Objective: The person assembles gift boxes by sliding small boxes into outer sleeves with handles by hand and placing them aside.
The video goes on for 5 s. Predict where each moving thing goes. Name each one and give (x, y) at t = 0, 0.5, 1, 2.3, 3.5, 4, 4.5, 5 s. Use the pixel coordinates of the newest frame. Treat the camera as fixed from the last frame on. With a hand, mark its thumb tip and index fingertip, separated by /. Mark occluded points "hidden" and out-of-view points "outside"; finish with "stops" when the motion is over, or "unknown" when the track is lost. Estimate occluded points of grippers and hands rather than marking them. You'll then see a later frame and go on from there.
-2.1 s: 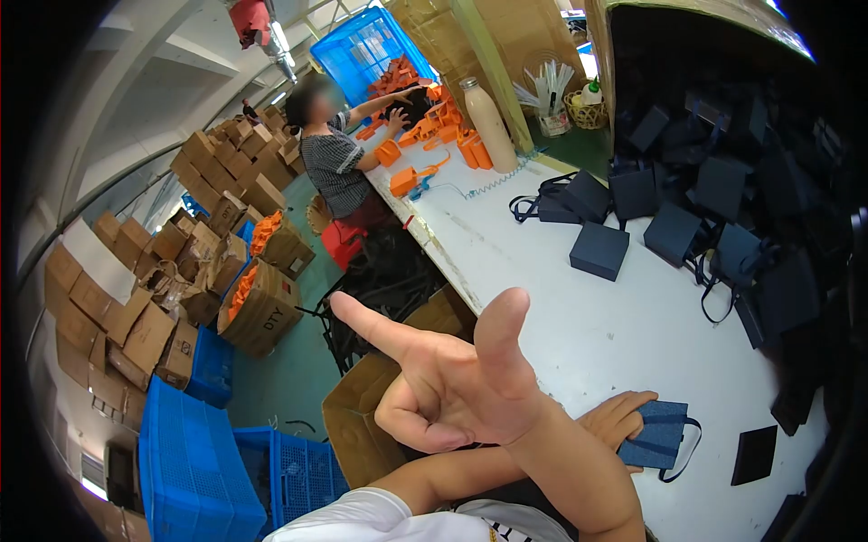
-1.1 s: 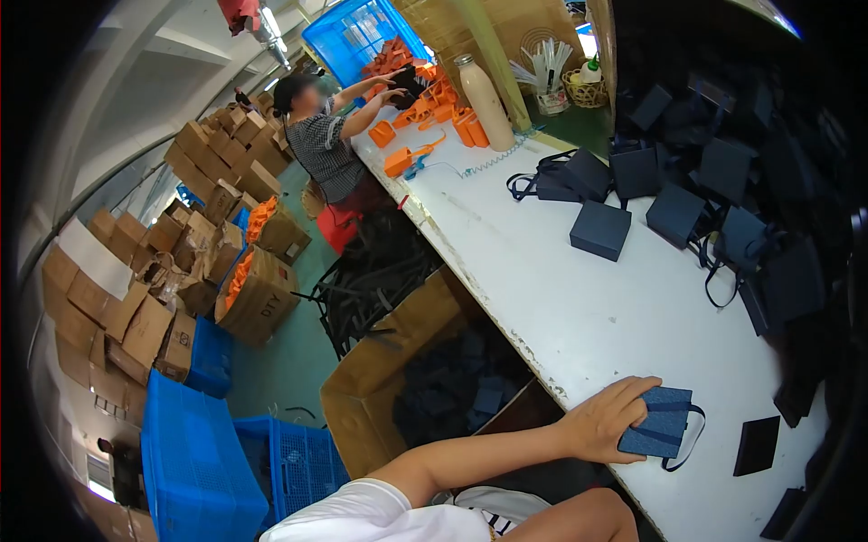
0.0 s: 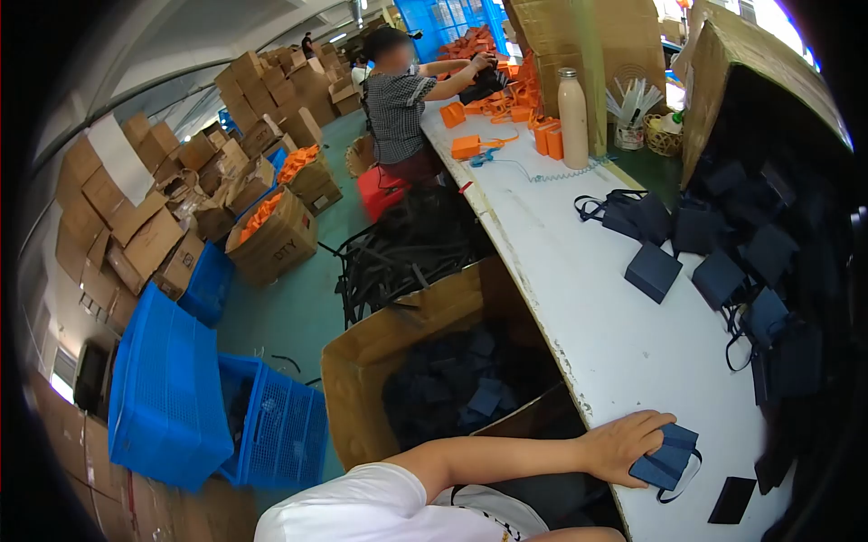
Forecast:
navy sleeve with ribbon handles: (665, 455) (568, 385) hidden hidden hidden hidden hidden hidden
navy sleeve with ribbon handles: (652, 272) (652, 272) (659, 269) (661, 440) (660, 449) (651, 439) (647, 433) (656, 439)
small black-lined box tray: hidden hidden hidden hidden outside (716, 430) (689, 453) hidden
left hand: (640, 480)/(646, 447) (561, 420)/(550, 385) (665, 299)/(645, 244) (654, 450)/(660, 438) (630, 473)/(646, 449) (629, 465)/(632, 445) (625, 459)/(640, 432) (634, 466)/(650, 434)
right hand: outside/(324, 530) (591, 507)/(589, 489) (656, 498)/(658, 488) (633, 491)/(659, 466) unknown

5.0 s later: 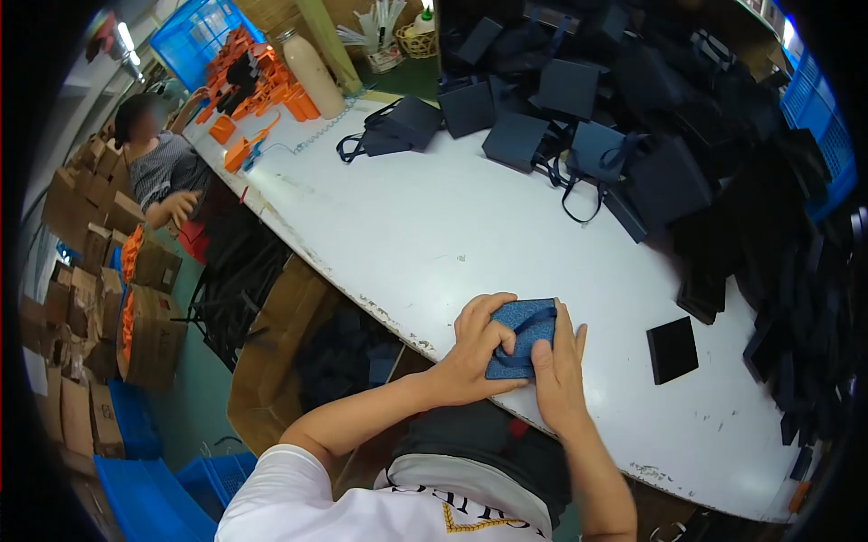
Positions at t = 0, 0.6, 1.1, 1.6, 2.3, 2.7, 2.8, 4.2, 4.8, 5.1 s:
navy sleeve with ribbon handles: (412, 122) (412, 122) (417, 120) (509, 289) (526, 296) (509, 294) (510, 296) (543, 356) (521, 340) (526, 345)
small black-lined box tray: hidden hidden hidden hidden hidden hidden hidden (660, 362) (588, 332) (602, 319)
left hand: (512, 377)/(501, 341) (359, 292)/(323, 240) (426, 138)/(387, 117) (513, 342)/(533, 308) (512, 305)/(515, 296) (483, 335)/(477, 306) (483, 334)/(475, 307) (519, 394)/(502, 378) (507, 378)/(486, 364) (510, 380)/(493, 366)
right hand: (546, 338)/(563, 300) (538, 330)/(545, 297) (551, 326)/(554, 299) (550, 378)/(556, 361) (695, 368)/(705, 355) (696, 239)/(717, 215) (686, 213)/(710, 183) (692, 368)/(697, 345) (616, 342)/(627, 315) (629, 330)/(635, 308)

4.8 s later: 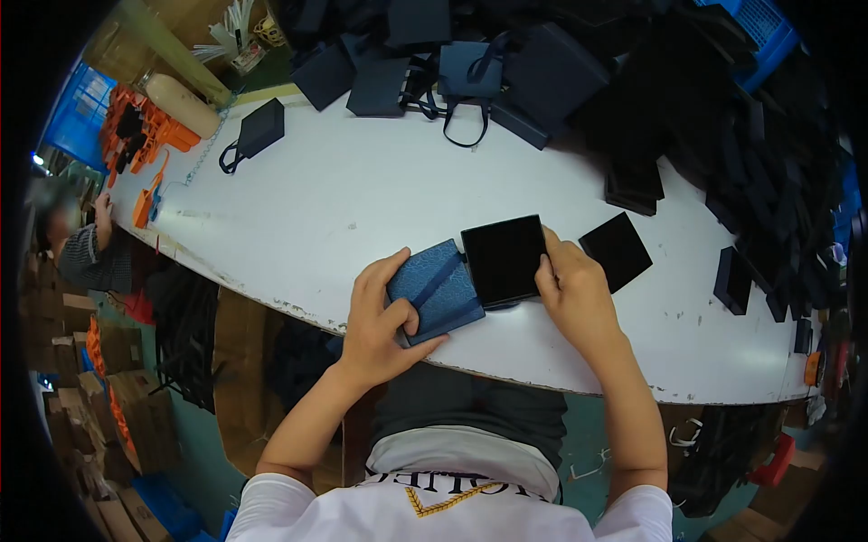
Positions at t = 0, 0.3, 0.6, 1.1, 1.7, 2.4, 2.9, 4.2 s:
navy sleeve with ribbon handles: (435, 291) (442, 295) (445, 293) (442, 297) (370, 345) hidden hidden hidden
navy sleeve with ribbon handles: (378, 87) (378, 87) (378, 87) (378, 87) (378, 87) (385, 104) (441, 270) (470, 275)
small black-lined box tray: (506, 260) (517, 242) (515, 235) (506, 275) hidden hidden hidden hidden
left hand: (435, 336)/(402, 330) (438, 336)/(410, 330) (446, 334)/(417, 332) (441, 341)/(422, 311) (387, 383)/(343, 320) (387, 136)/(408, 60) (455, 266)/(463, 214) (456, 326)/(433, 295)
right hand: (541, 263)/(545, 230) (553, 246)/(553, 220) (548, 241)/(555, 212) (539, 275)/(536, 244) (429, 340)/(427, 305) (462, 301)/(460, 286) (468, 323)/(467, 279) (791, 214)/(799, 213)

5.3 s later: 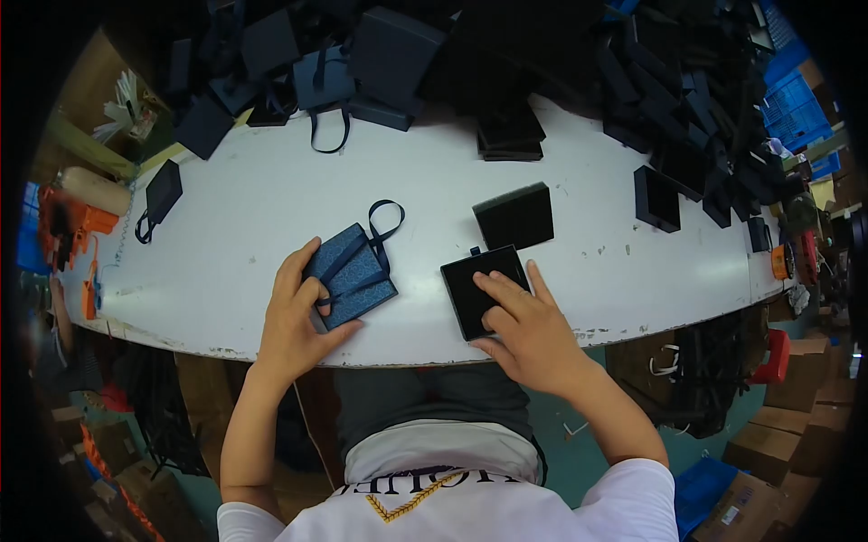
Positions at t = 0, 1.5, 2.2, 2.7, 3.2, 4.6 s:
navy sleeve with ribbon handles: (349, 275) (247, 300) (264, 305) (264, 300) (264, 303) hidden
small black-lined box tray: (486, 291) (354, 233) (339, 217) (318, 235) (329, 266) hidden
left hand: (349, 325)/(318, 308) (274, 339)/(248, 346) (277, 354)/(251, 350) (288, 344)/(257, 346) (293, 345)/(265, 342) (164, 196)/(140, 200)
right hand: (477, 347)/(496, 333) (378, 196)/(384, 172) (370, 198)/(382, 171) (343, 219)/(354, 184) (340, 240)/(343, 210) (326, 263)/(323, 255)

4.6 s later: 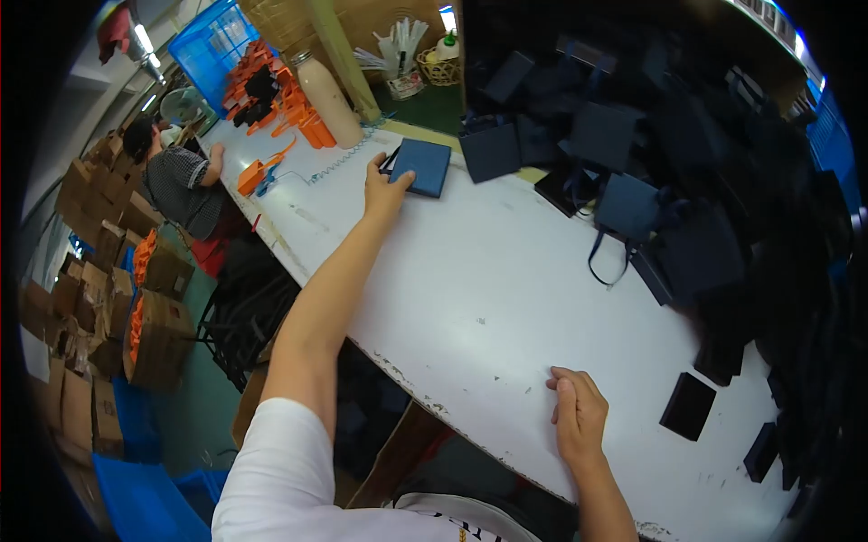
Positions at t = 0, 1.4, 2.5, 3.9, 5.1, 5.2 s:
navy sleeve with ribbon handles: (420, 168) (615, 449) (592, 444) (559, 424) hidden hidden
deep navy sleeve with ribbon handles: (700, 249) (700, 249) (700, 249) (700, 249) (636, 367) (633, 391)
small black-lined box tray: hidden hidden (657, 495) (599, 416) hidden hidden
left hand: (414, 180)/(383, 159) (583, 460)/(568, 422) (541, 457)/(545, 444) (524, 447)/(532, 430) (604, 452)/(598, 351) (633, 466)/(619, 347)
right hand: (558, 383)/(555, 372) (816, 393)/(815, 391) (684, 481)/(693, 471) (627, 399)/(635, 382) (636, 419)/(673, 398) (612, 435)/(652, 417)

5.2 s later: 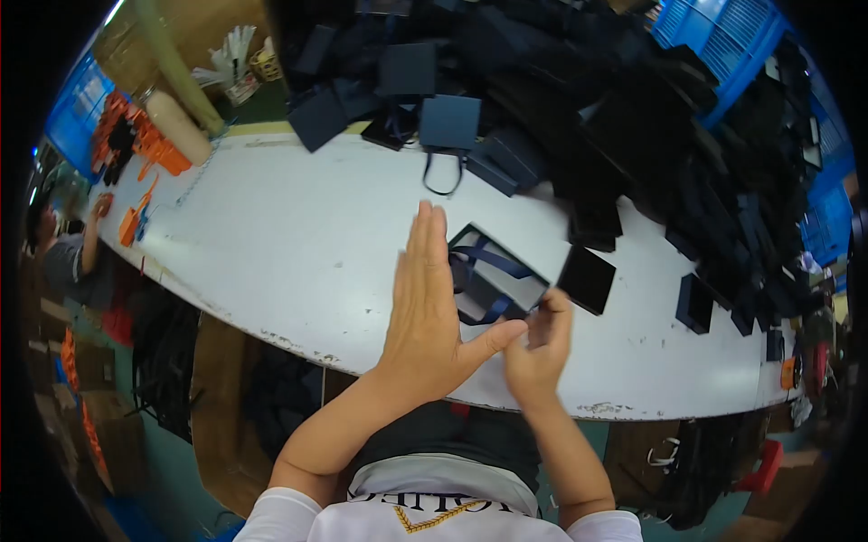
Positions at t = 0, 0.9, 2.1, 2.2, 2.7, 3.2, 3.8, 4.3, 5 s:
deep navy sleeve with ribbon handles: (496, 274) (437, 330) (425, 335) (423, 335) (409, 329) (431, 337) hidden hidden hidden
navy sleeve with ribbon handles: (449, 123) (449, 123) (449, 123) (449, 123) (449, 123) (449, 123) (449, 123) (463, 123) (406, 377)
deep navy sleeve with ribbon handles: (499, 165) (499, 165) (499, 165) (499, 165) (499, 165) (499, 165) (491, 163) (467, 205) (467, 205)
deep black-lined box tray: (694, 302) (686, 307) (519, 295) (489, 284) (454, 327) hidden hidden hidden hidden
left hand: (514, 335)/(427, 217) (447, 359)/(444, 273) (435, 370)/(419, 282) (429, 367)/(411, 282) (407, 365)/(407, 279) (441, 378)/(433, 304) (344, 256)/(349, 197) (437, 140)/(489, 126) (426, 330)/(409, 288)
right hand: (493, 321)/(527, 291) (681, 312)/(703, 318) (508, 348)/(557, 267) (483, 322)/(533, 254) (465, 361)/(469, 292) (404, 365)/(437, 269) (501, 154)/(508, 125) (571, 249)/(570, 236) (466, 345)/(469, 316)

